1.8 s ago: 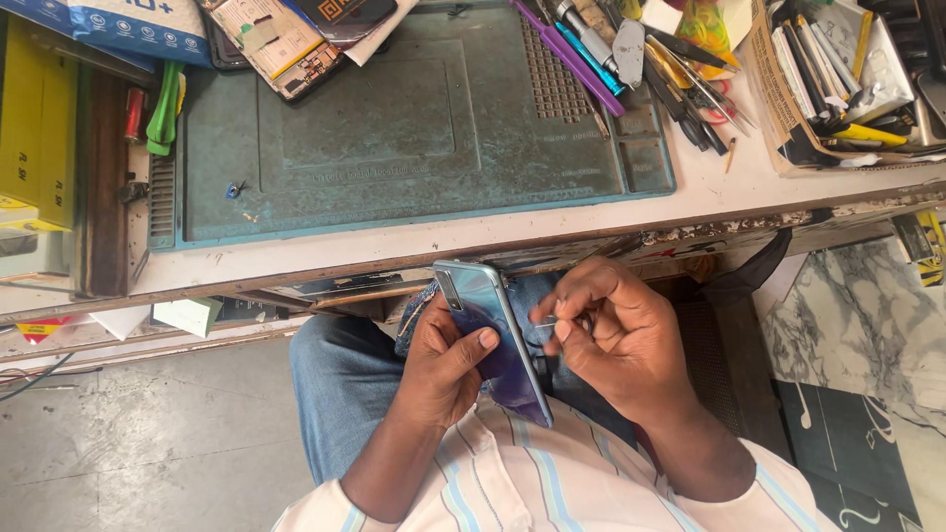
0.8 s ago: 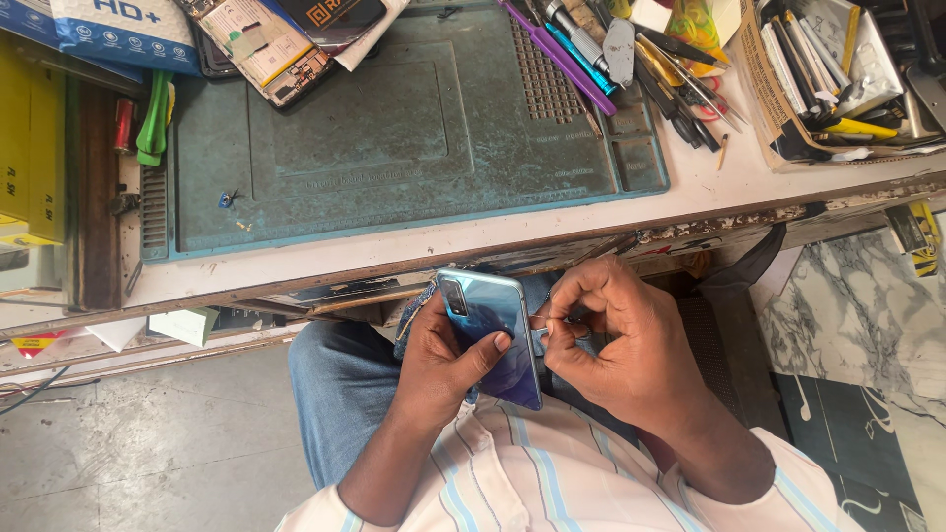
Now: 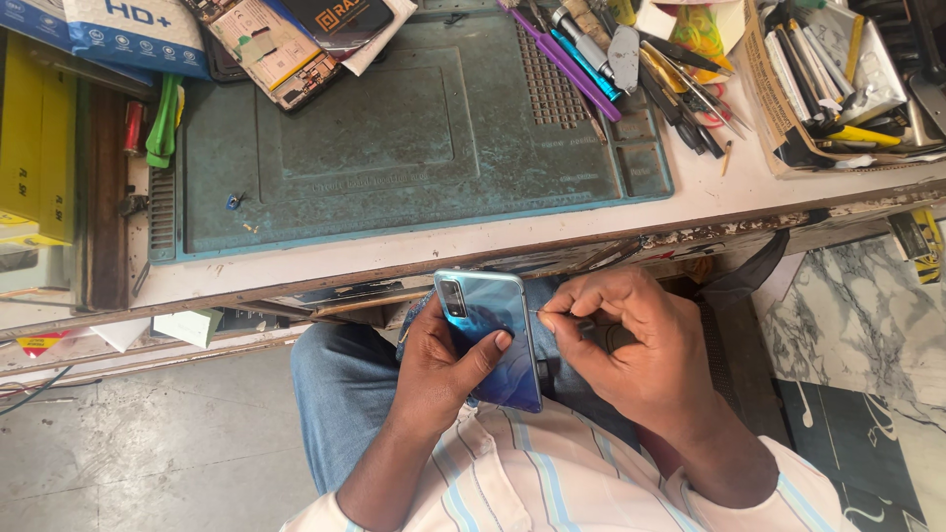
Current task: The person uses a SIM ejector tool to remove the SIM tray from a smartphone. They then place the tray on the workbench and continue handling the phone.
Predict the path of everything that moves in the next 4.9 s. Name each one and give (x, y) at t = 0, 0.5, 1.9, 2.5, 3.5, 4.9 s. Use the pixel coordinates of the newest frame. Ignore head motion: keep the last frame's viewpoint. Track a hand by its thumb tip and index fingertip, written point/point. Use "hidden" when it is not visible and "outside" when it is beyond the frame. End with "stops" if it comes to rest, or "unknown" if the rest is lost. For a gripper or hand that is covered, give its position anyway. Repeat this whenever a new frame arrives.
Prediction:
blue smartphone: (489, 338) (489, 340) (500, 344) (485, 336) (478, 326) (410, 203)
left hand: (506, 339)/(490, 298) (510, 337)/(497, 297) (516, 341)/(504, 302) (500, 331)/(490, 295) (493, 321)/(481, 283) (397, 247)/(384, 186)
right hand: (553, 323)/(582, 304) (563, 317)/(592, 318) (557, 296)/(555, 297) (543, 288)/(538, 283) (540, 278)/(531, 261) (505, 273)/(493, 210)

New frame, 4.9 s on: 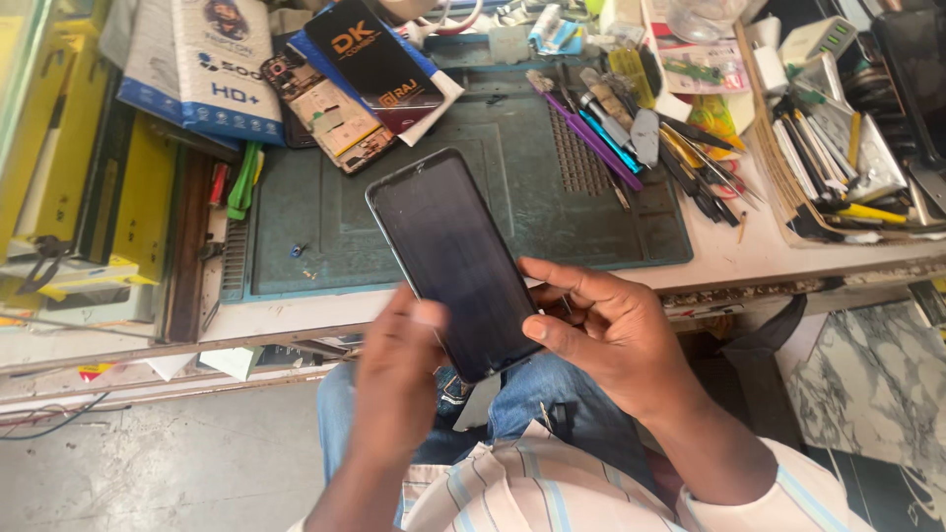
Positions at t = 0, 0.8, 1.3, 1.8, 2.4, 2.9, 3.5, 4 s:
blue smartphone: (454, 263) (451, 256) (446, 257) (422, 261) (416, 267) (421, 271) (518, 369) (512, 359)
small SIM tray with white card: hidden hidden hidden (537, 282) (516, 124) stops
left hand: (443, 304)/(433, 247) (478, 299)/(463, 269) (473, 299)/(458, 268) (448, 295)/(434, 266) (439, 296)/(423, 264) (440, 300)/(426, 266) (494, 384)/(500, 287) (524, 408)/(526, 330)
right hand: (538, 330)/(527, 271) (538, 307)/(528, 300) (534, 311)/(523, 302) (544, 280)/(537, 275) (516, 123)/(525, 125) (512, 120)/(523, 113) (562, 320)/(535, 290) (557, 405)/(563, 394)

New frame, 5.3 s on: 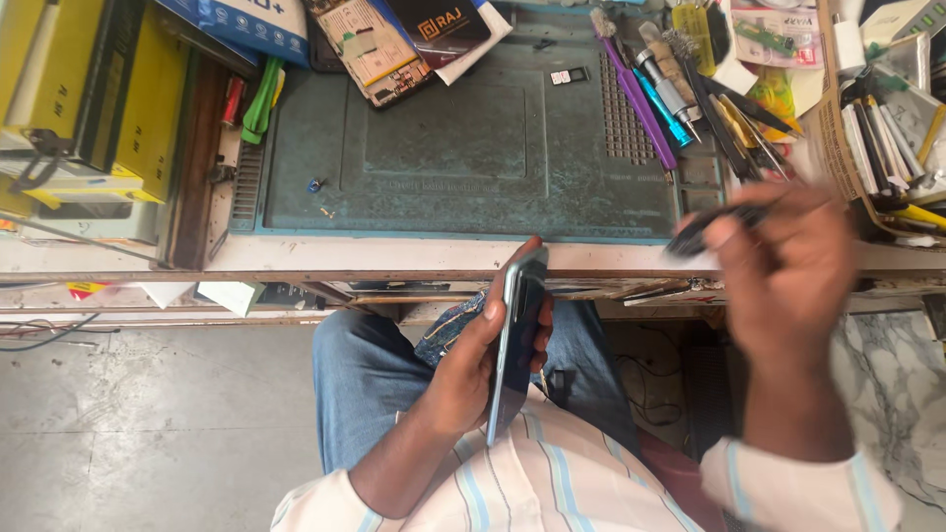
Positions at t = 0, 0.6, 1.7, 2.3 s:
blue smartphone: (516, 343) (567, 336) (523, 348) (486, 395)
left hand: (492, 305)/(531, 247) (589, 401)/(550, 270) (453, 361)/(480, 331) (478, 407)/(511, 361)
right hand: (720, 222)/(736, 197) (596, 361)/(592, 344) (599, 350)/(576, 337) (564, 333)/(557, 257)

